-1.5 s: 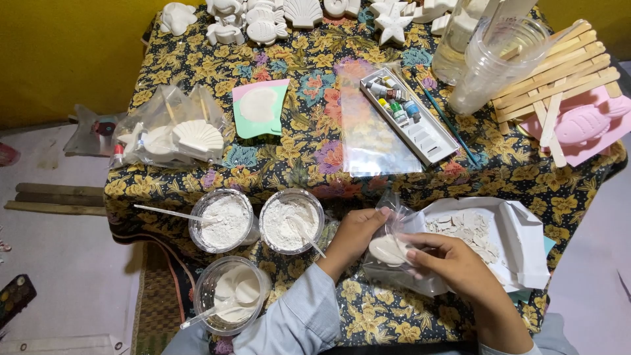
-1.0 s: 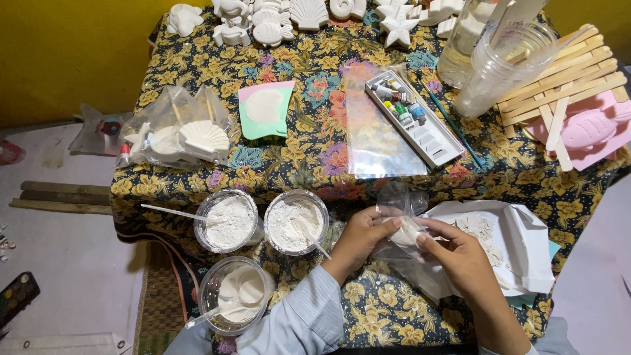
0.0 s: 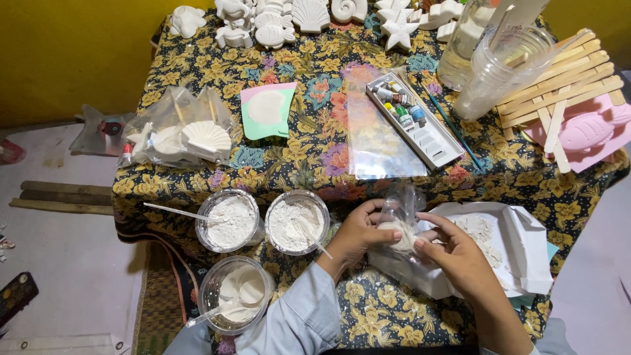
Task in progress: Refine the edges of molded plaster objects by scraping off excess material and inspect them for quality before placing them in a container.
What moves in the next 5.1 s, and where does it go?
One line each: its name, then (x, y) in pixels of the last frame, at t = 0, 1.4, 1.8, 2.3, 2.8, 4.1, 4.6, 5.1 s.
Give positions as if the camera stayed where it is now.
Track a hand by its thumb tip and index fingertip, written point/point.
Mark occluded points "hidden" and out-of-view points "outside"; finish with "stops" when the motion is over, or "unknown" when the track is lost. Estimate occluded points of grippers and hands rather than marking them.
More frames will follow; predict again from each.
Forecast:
white plaster fish: (397, 235) (415, 240) (428, 216) (412, 227) (405, 235) (396, 239) (394, 231) (418, 219)
clear plastic bag: (406, 240) (433, 238) (441, 224) (438, 228) (451, 235) (454, 234) (438, 214) (460, 206)
left hand: (400, 236)/(396, 206) (395, 241)/(413, 230) (361, 223)/(407, 200) (369, 207)/(401, 200) (374, 207)/(414, 212) (399, 235)/(414, 228) (396, 227)/(408, 212) (405, 235)/(406, 240)
right hand: (418, 248)/(416, 218) (447, 230)/(443, 230) (467, 219)/(459, 217) (463, 223)/(461, 223) (466, 231)/(459, 224) (481, 237)/(475, 233) (397, 255)/(407, 261) (429, 235)/(436, 216)

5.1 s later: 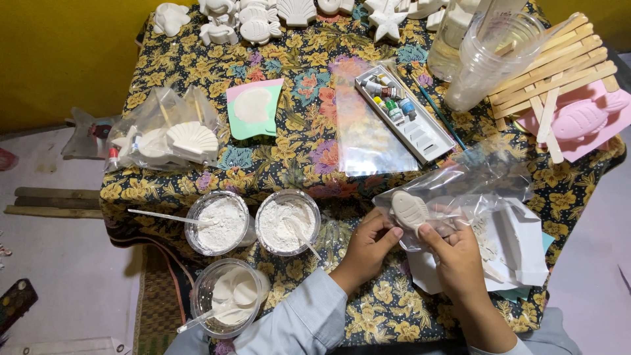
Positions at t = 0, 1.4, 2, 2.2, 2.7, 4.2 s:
white plaster fish: (412, 212) (391, 225) (388, 223) (381, 221) stops
clear plastic bag: (454, 197) (446, 204) (440, 206) (434, 199) (433, 208) (437, 197)
small paint tube: (389, 92) (389, 92) (389, 92) (389, 92) hidden (574, 230)
left hand: (399, 229)/(400, 234) (393, 225)/(399, 211) (394, 226)/(404, 204) (382, 223)/(398, 204) (376, 222)/(397, 195) (379, 222)/(393, 192)
right hand: (423, 228)/(431, 208) (439, 224)/(427, 219) (516, 200)/(505, 181) (503, 194)/(501, 181) (396, 70)/(383, 60) (604, 230)/(613, 211)

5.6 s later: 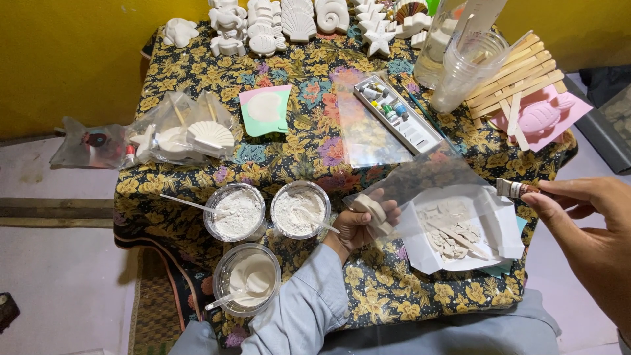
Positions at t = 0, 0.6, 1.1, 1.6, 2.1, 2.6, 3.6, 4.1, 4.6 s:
white plaster fish: (373, 213) (374, 215) (375, 214) (368, 211) (360, 216) (357, 209) (372, 210) (366, 207) (372, 213)
clear plastic bag: (419, 193) (417, 193) (414, 194) (406, 197) (392, 203) (394, 189) (408, 187) stops
small paint tube: (515, 189) (483, 154) (456, 181) (432, 191) (427, 196) hidden hidden hidden hidden
left hand: (370, 218)/(384, 192) (372, 222)/(385, 196) (370, 211)/(390, 193) (363, 207)/(379, 187) (353, 212)/(373, 190) (349, 200)/(366, 180) (365, 205)/(392, 178) (361, 202)/(375, 173) (366, 210)/(379, 201)
right hand: (528, 201)/(542, 185) (496, 160)/(505, 152) (470, 175)/(466, 175) (441, 174)/(438, 180) (431, 188)/(418, 187) (436, 197)/(414, 158) (449, 153)/(448, 160) (445, 189)/(456, 162) (488, 121)/(471, 126)

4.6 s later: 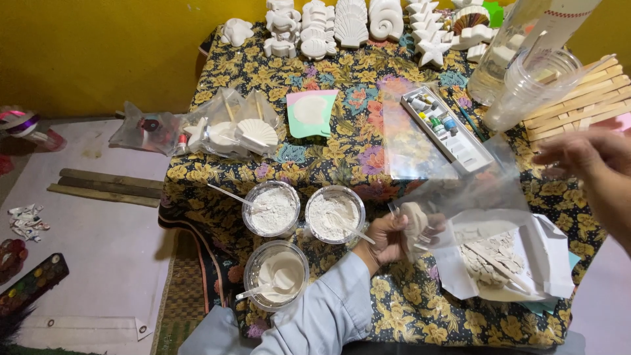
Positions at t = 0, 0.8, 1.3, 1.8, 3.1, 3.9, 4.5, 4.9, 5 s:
clear plastic bag: (458, 202) (456, 216) (459, 221) (457, 217) (447, 200) (448, 201) (457, 204) stops
white tray of paint tubes: (447, 130) (435, 121) (417, 122) stops
wooden-handled paintbrush: hidden hidden (448, 108) (459, 108) (598, 220) (581, 221) (468, 198) (451, 203) (449, 203)
left hand: (408, 223)/(423, 215) (406, 224)/(418, 214) (408, 227)/(430, 206) (408, 222)/(421, 213) (400, 214)/(421, 200) (400, 214)/(418, 198) (402, 213)/(423, 201) stops
right hand: (566, 144)/(543, 147) (441, 142)/(467, 124) (467, 127)/(470, 132) (466, 139)/(470, 138) outside/(621, 214) (585, 217)/(584, 206) (541, 188)/(526, 182) (547, 220)/(534, 198) (528, 233)/(526, 203)

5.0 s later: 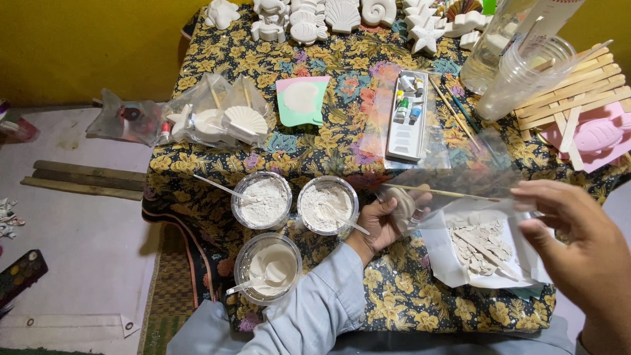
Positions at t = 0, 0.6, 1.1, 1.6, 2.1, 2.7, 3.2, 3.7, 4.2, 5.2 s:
white plaster fish: (400, 208) (403, 207) (417, 243) (403, 240) (400, 250) (397, 251) (397, 252) stops
clear plastic bag: (451, 192) (455, 187) (427, 221) (412, 224) (407, 231) (403, 230) (399, 232) (402, 237) stops
wooden-handled paintbrush: (442, 192) (439, 194) (432, 228) (407, 233) (405, 240) (402, 241) (402, 241) (404, 250) stops
left hand: (397, 201)/(417, 193) (400, 202)/(411, 201) (405, 233)/(406, 214) (387, 216)/(397, 216) (385, 227)/(391, 228) (381, 227)/(388, 228) (376, 230)/(365, 217) (383, 242)/(388, 239) (379, 242)/(380, 232) (386, 239)/(375, 224)
right hand: (520, 221)/(518, 191) (500, 215)/(507, 189) (455, 221)/(457, 190) (427, 224)/(439, 191) (431, 231)/(444, 205) (424, 229)/(430, 215) (427, 232)/(449, 208) (428, 238)/(430, 232) (429, 241)/(429, 229) (439, 235)/(434, 230)

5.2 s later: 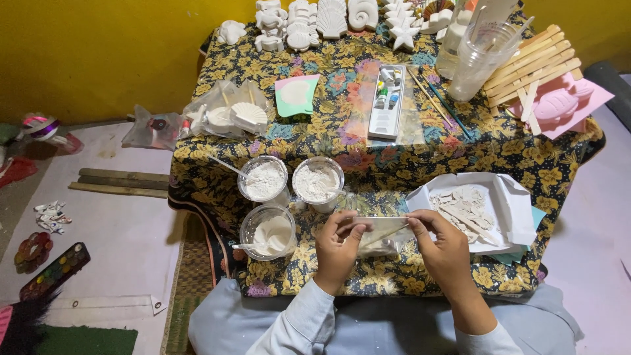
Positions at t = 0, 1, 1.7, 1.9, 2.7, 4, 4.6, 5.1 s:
white plaster fish: (377, 243) (392, 248) (396, 245) (396, 243) (395, 240) (393, 247) stops
clear plastic bag: (381, 227) (396, 229) (401, 228) (403, 227) (403, 220) (401, 225) (388, 229) (390, 229)
wooden-handled paintbrush: (385, 236) (400, 227) (402, 225) (403, 224) (410, 231) hidden hidden (408, 237)
left hand: (365, 227)/(356, 214) (388, 221)/(383, 208) (390, 213)/(388, 214) (390, 214)/(387, 212) (402, 235)/(402, 226) (395, 236)/(396, 227) (395, 249)/(393, 229) (386, 252)/(389, 238)
right hand: (412, 221)/(408, 218) (410, 209)/(403, 204) (418, 204)/(414, 205) (416, 206)/(412, 205) (387, 242)/(393, 235) (405, 242)/(400, 240) (407, 244)/(403, 237) (400, 256)/(396, 242)

